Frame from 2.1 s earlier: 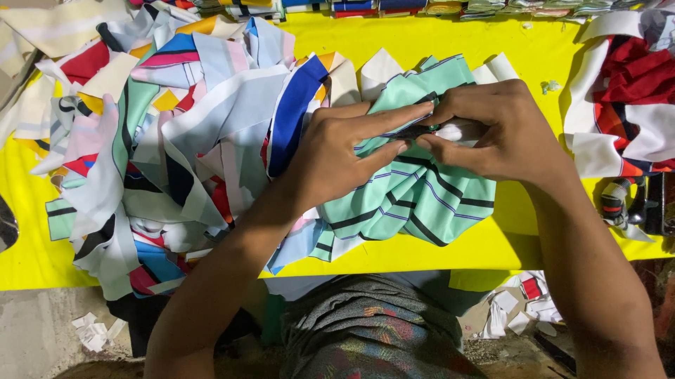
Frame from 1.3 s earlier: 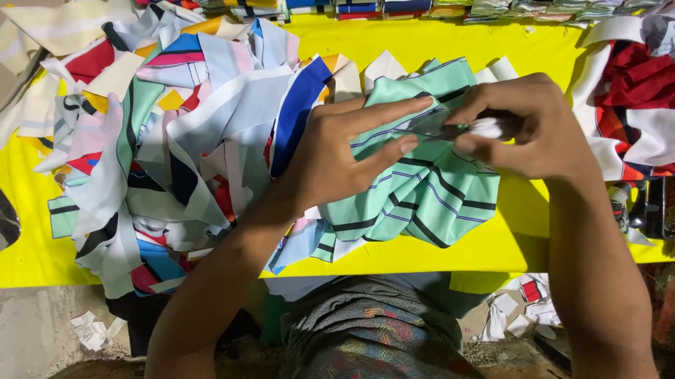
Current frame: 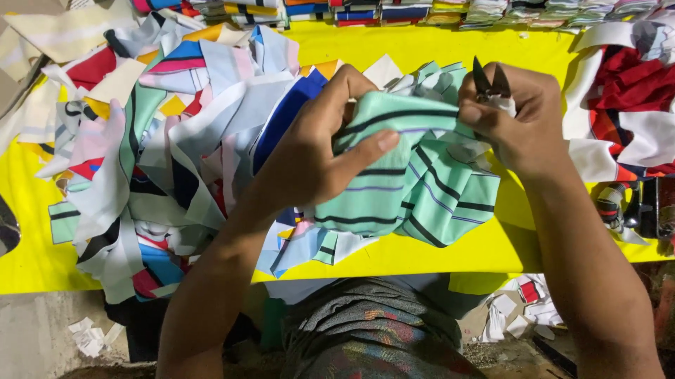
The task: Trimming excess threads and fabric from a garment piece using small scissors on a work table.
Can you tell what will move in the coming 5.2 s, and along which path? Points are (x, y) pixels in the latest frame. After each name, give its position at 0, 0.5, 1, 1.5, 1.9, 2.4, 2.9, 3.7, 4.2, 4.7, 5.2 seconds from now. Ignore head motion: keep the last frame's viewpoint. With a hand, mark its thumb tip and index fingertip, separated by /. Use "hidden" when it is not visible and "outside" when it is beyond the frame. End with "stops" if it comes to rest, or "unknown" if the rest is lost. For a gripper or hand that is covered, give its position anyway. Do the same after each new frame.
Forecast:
small thread snips with white handle: (495, 96) (481, 97) (462, 123) (451, 130) (455, 126) (451, 127) stops
left hand: (390, 139)/(374, 123) (389, 124)/(401, 111) (386, 130)/(410, 120) (403, 140)/(408, 119) (399, 138)/(407, 116) (407, 138)/(412, 116) (406, 138)/(416, 116) (410, 139)/(417, 113) (412, 139)/(420, 113) (411, 137)/(421, 112) (409, 136)/(420, 106)
right hand: (460, 111)/(471, 118) (446, 106)/(460, 110) (460, 134)/(440, 118) (437, 142)/(431, 129) (443, 135)/(438, 126) (437, 136)/(435, 127) (432, 137)/(434, 126) (430, 137)/(430, 125) stops

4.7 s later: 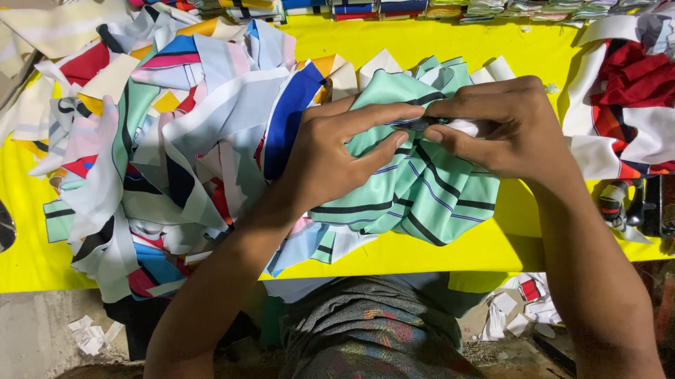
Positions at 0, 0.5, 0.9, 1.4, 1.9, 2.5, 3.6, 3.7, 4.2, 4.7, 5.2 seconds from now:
small thread snips with white handle: (443, 124) (444, 124) (442, 126) (440, 127) (442, 124) (438, 128) (438, 128) (435, 130) (434, 131) (436, 127) (431, 134)
right hand: (423, 136)/(420, 119) (428, 135)/(425, 122) (423, 137)/(419, 120) (423, 138)/(418, 120) (423, 134)/(427, 123) (420, 141)/(419, 128) (420, 139)/(421, 127) (416, 144)/(417, 132) (416, 145)/(413, 131) (418, 141)/(422, 129) (413, 146)/(413, 132)

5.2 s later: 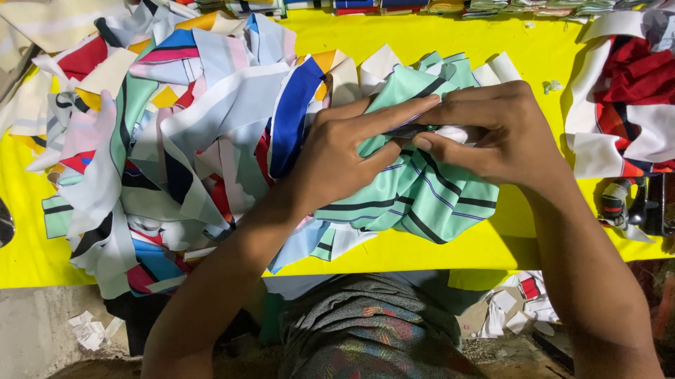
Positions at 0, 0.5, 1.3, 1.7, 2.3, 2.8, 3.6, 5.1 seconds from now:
small thread snips with white handle: (432, 131) (433, 132) (437, 132) (438, 129) (433, 132) (432, 133) (432, 128) (491, 81)
left hand: (400, 138)/(426, 96) (399, 138)/(425, 97) (402, 136)/(426, 96) (404, 138)/(426, 96) (404, 141)/(431, 98) (401, 140)/(429, 99) (406, 138)/(427, 94) (398, 136)/(414, 110)
right hand: (414, 143)/(414, 129) (414, 142)/(417, 129) (418, 143)/(424, 136) (418, 140)/(424, 132) (414, 144)/(417, 134) (414, 147)/(414, 133) (415, 142)/(423, 132) (475, 104)/(460, 72)

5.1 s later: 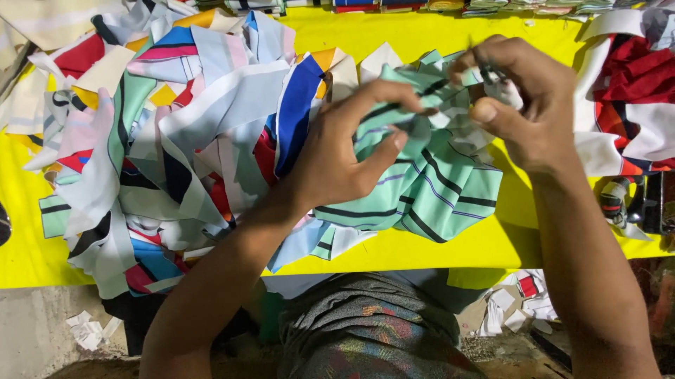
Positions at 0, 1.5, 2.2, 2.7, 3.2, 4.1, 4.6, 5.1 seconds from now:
small thread snips with white handle: (493, 80) (481, 82) (445, 118) (442, 119) (435, 122) (445, 118) (431, 126) (434, 124)
left hand: (399, 135)/(415, 108) (372, 116)/(364, 96) (392, 119)/(398, 82) (397, 127)/(408, 91) (403, 131)/(417, 92) (402, 126)/(415, 79) (406, 131)/(427, 86) (409, 127)/(426, 85)
right hand: (476, 103)/(462, 70) (446, 94)/(447, 90) (438, 130)/(425, 115) (426, 131)/(420, 111) (421, 133)/(420, 117) (431, 127)/(424, 114) (415, 136)/(424, 128) (420, 136)/(417, 120)

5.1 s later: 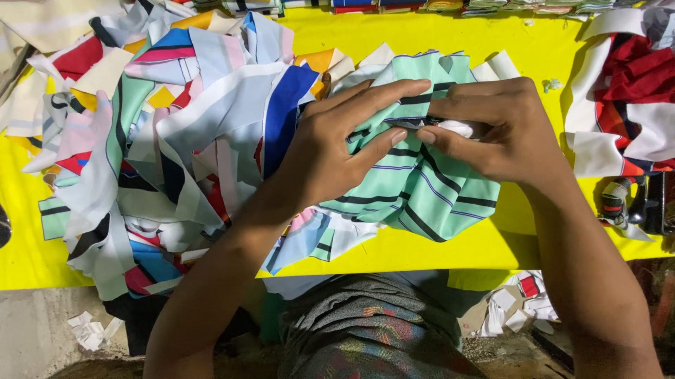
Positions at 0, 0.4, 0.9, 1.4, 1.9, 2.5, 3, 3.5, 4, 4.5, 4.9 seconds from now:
small thread snips with white handle: (432, 124) (428, 128) (431, 126) (428, 127) (426, 127) (438, 122) (461, 103) (452, 135) (488, 99) (477, 89) (475, 87)
mint green striped fabric piece: (402, 153) (402, 154) (403, 153) (401, 155) (401, 155) (401, 150) (402, 151) (394, 167) (401, 154) (402, 150) (404, 142)
left hand: (407, 128)/(424, 85) (405, 132)/(423, 87) (405, 129)/(422, 84) (404, 129)/(423, 82) (402, 133)/(423, 83) (405, 126)/(418, 80) (389, 125)/(398, 70) (387, 150)/(422, 92) (376, 120)/(365, 111) (352, 83)/(350, 5) (385, 116)/(385, 64)
right hand: (418, 137)/(415, 120) (412, 139)/(419, 129) (417, 137)/(412, 122) (417, 137)/(415, 124) (411, 136)/(419, 128) (424, 130)/(425, 115) (468, 110)/(443, 102) (460, 147)/(434, 140) (501, 107)/(472, 104) (484, 91)/(455, 91) (481, 89)/(456, 86)

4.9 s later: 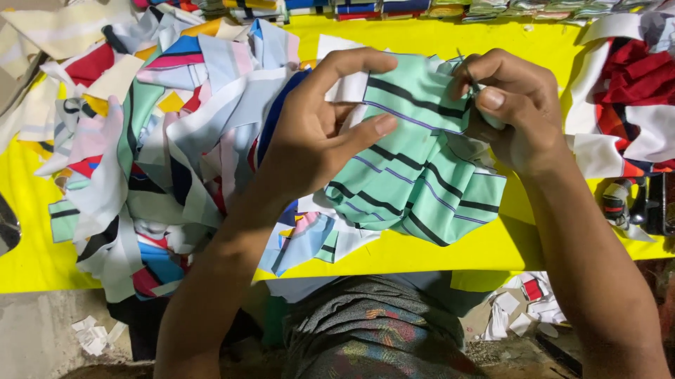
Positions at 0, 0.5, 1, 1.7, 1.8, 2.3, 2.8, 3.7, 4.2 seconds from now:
small thread snips with white handle: (477, 92) (485, 90) (473, 95) (446, 122) (448, 115) (443, 117) (437, 116) stops
left hand: (390, 119)/(389, 69) (375, 126)/(412, 127) (390, 141)/(416, 144) (392, 111)/(398, 91) (392, 110)/(396, 91) (397, 119)/(401, 97) (399, 120)/(405, 96) (407, 120)/(412, 94) (405, 120)/(410, 95)
right hand: (483, 93)/(459, 91) (492, 94)/(463, 88) (478, 104)/(449, 98) (432, 133)/(420, 123) (438, 125)/(427, 118) (432, 128)/(421, 112) (424, 123)/(422, 111) (428, 119)/(409, 96) (429, 121)/(410, 98)

